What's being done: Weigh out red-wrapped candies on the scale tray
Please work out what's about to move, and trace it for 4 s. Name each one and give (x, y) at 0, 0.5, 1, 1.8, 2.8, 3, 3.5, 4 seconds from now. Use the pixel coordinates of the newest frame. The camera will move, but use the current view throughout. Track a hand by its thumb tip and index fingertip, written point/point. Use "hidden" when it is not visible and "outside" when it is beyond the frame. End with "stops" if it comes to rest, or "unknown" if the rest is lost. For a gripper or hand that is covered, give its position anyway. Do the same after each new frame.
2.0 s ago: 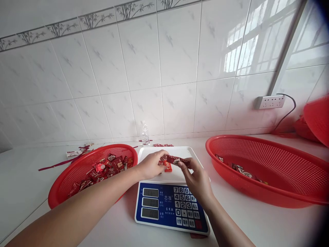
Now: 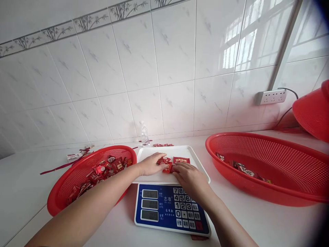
dark red candy packet with white label: (175, 169) (175, 169) (175, 169) (175, 169) (175, 169) (175, 169) (175, 169) (179, 177)
handful of small red candies: hidden hidden hidden (123, 163) (155, 166) (156, 167) hidden hidden
left hand: (168, 166)/(168, 159) (134, 150)/(135, 150) (120, 197)/(123, 193) (132, 160)/(132, 157) (161, 150)/(158, 154) (161, 144)/(159, 153) (184, 166)/(178, 158) (182, 171)/(179, 158)
right hand: (175, 171)/(171, 172) (172, 171)/(170, 166) (171, 172)/(169, 166) (172, 171)/(169, 165) (178, 164)/(175, 161) (179, 163)/(175, 161) (185, 159)/(181, 156) (184, 165)/(177, 161)

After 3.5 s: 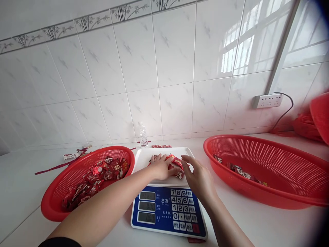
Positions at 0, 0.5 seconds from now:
right hand: (183, 161)/(180, 158) (182, 166)/(175, 163)

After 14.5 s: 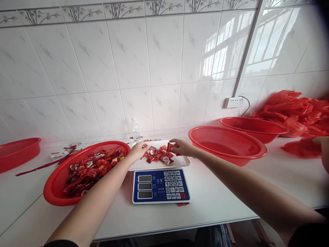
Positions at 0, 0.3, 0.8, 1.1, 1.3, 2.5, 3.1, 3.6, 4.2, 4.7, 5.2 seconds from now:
bunch of red candy packets: (171, 147) (170, 145) (149, 145) (135, 146) (126, 154) (130, 167) stops
handful of red-wrapped candies: hidden hidden hidden hidden hidden (149, 148) (148, 147) (159, 143) hidden hidden hidden
small red candy packet: hidden hidden hidden hidden hidden hidden hidden (165, 152) (173, 159) stops
left hand: (149, 147)/(148, 148) (147, 144)/(145, 143) (147, 138)/(151, 142) (133, 136)/(135, 143) (124, 143)/(126, 150) (129, 156)/(133, 163) (128, 155)/(133, 164) (129, 155)/(133, 165) stops
right hand: (170, 150)/(169, 143) (169, 146)/(167, 141) (150, 150)/(145, 145) (170, 139)/(169, 129) (196, 145)/(197, 139) (189, 133)/(190, 128) (150, 147)/(152, 141) (158, 145)/(158, 145) (193, 141)/(192, 137) (147, 161)/(148, 149) (148, 153)/(149, 153)

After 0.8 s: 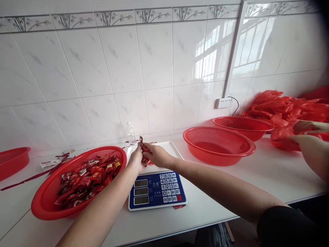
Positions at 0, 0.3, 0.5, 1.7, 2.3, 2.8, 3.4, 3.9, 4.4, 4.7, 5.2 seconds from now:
bunch of red candy packets: (144, 149) (129, 151) (120, 160) (124, 173) (125, 173) (125, 174) (125, 174) (125, 173) (126, 173) stops
handful of red-wrapped candies: hidden hidden hidden (142, 152) (142, 151) (153, 147) hidden hidden hidden hidden hidden
handful of small red candies: hidden hidden hidden (142, 159) (142, 159) (142, 159) (142, 159) (141, 158) (142, 155) (159, 153) (167, 153)
small red candy packet: hidden hidden hidden hidden hidden (159, 156) (168, 162) stops
left hand: (142, 142)/(146, 146) (126, 141)/(129, 148) (117, 149)/(120, 156) (122, 162)/(127, 169) (122, 161)/(127, 170) (122, 161)/(128, 170) (123, 161)/(126, 172) (122, 160)/(127, 169) (125, 160)/(127, 170) stops
right hand: (144, 154)/(139, 149) (164, 141)/(163, 132) (190, 146)/(191, 140) (183, 135)/(184, 130) (145, 150)/(147, 145) (154, 148)/(153, 148) (187, 143)/(186, 138) (143, 165)/(144, 153) (143, 157)/(145, 157) (156, 156)/(163, 158) (165, 156)/(168, 155)

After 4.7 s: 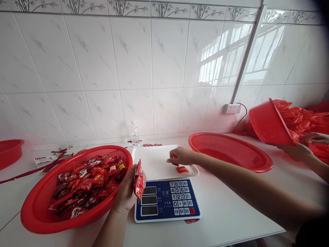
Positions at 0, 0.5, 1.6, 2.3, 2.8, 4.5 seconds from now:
bunch of red candy packets: (138, 181) (140, 182) (142, 181) (161, 159) (165, 158) (170, 161)
handful of small red candies: (174, 158) (183, 160) hidden hidden hidden hidden
left hand: (136, 166)/(139, 178) (139, 167)/(138, 179) (140, 167)/(142, 176) (163, 151)/(161, 153) (158, 146)/(158, 150) (120, 172)/(124, 166)
right hand: (167, 160)/(173, 163) (176, 161)/(178, 161) (204, 141)/(207, 141) (167, 151)/(164, 146) (170, 161)/(167, 150) (176, 163)/(170, 161)

